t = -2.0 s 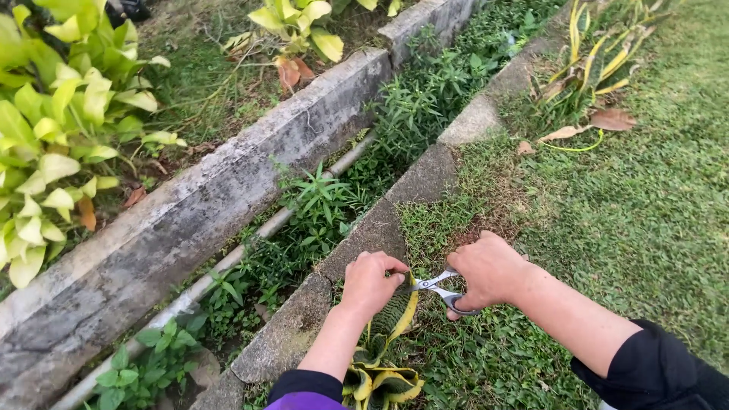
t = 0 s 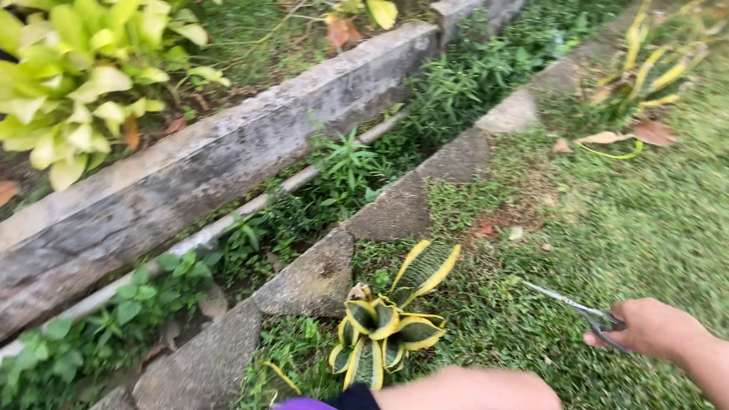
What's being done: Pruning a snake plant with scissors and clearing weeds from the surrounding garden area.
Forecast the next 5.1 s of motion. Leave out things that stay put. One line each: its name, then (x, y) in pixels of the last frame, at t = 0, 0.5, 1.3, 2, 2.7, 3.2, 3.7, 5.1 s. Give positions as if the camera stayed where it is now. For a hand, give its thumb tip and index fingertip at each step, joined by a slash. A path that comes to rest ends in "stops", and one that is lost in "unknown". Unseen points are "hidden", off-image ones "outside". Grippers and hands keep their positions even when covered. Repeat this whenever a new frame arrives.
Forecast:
metal scissors with gray handles: (585, 312) (426, 275) (379, 286) (376, 289) (368, 296) (373, 297) (387, 235) hidden
small withered snake plant leaf piece: (360, 293) (361, 297) (363, 292) hidden hidden hidden (372, 213) hidden
right hand: (588, 338)/(628, 331) (439, 304)/(457, 265) (399, 301)/(400, 266) (397, 290)/(398, 274) (386, 305)/(392, 283) (393, 303)/(394, 287) (386, 260)/(401, 242) unknown

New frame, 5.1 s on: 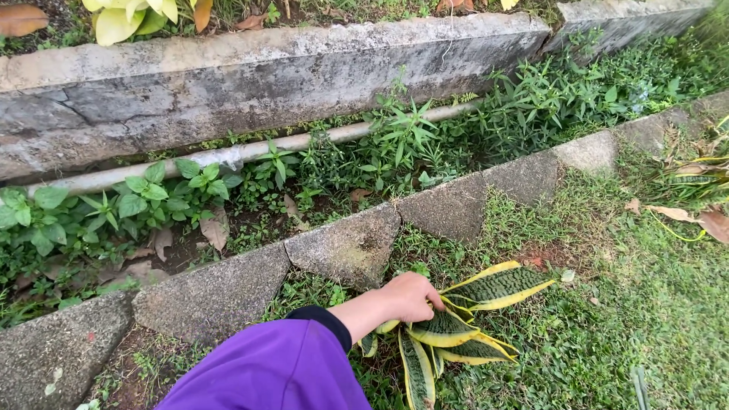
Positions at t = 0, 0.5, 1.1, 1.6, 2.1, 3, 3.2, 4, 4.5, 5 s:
metal scissors with gray handles: hidden (512, 257) (466, 274) (465, 278) (469, 280) (478, 276) (513, 273) (594, 338) (586, 366) (578, 366)
left hand: (428, 315)/(443, 305) (419, 317)/(433, 289) (410, 311)/(416, 291) (422, 305)/(427, 299) (425, 307)/(422, 306) (391, 342)/(396, 348) (404, 315)/(405, 322) (387, 362)/(391, 363) (397, 349)/(394, 340) (398, 337)/(391, 335)

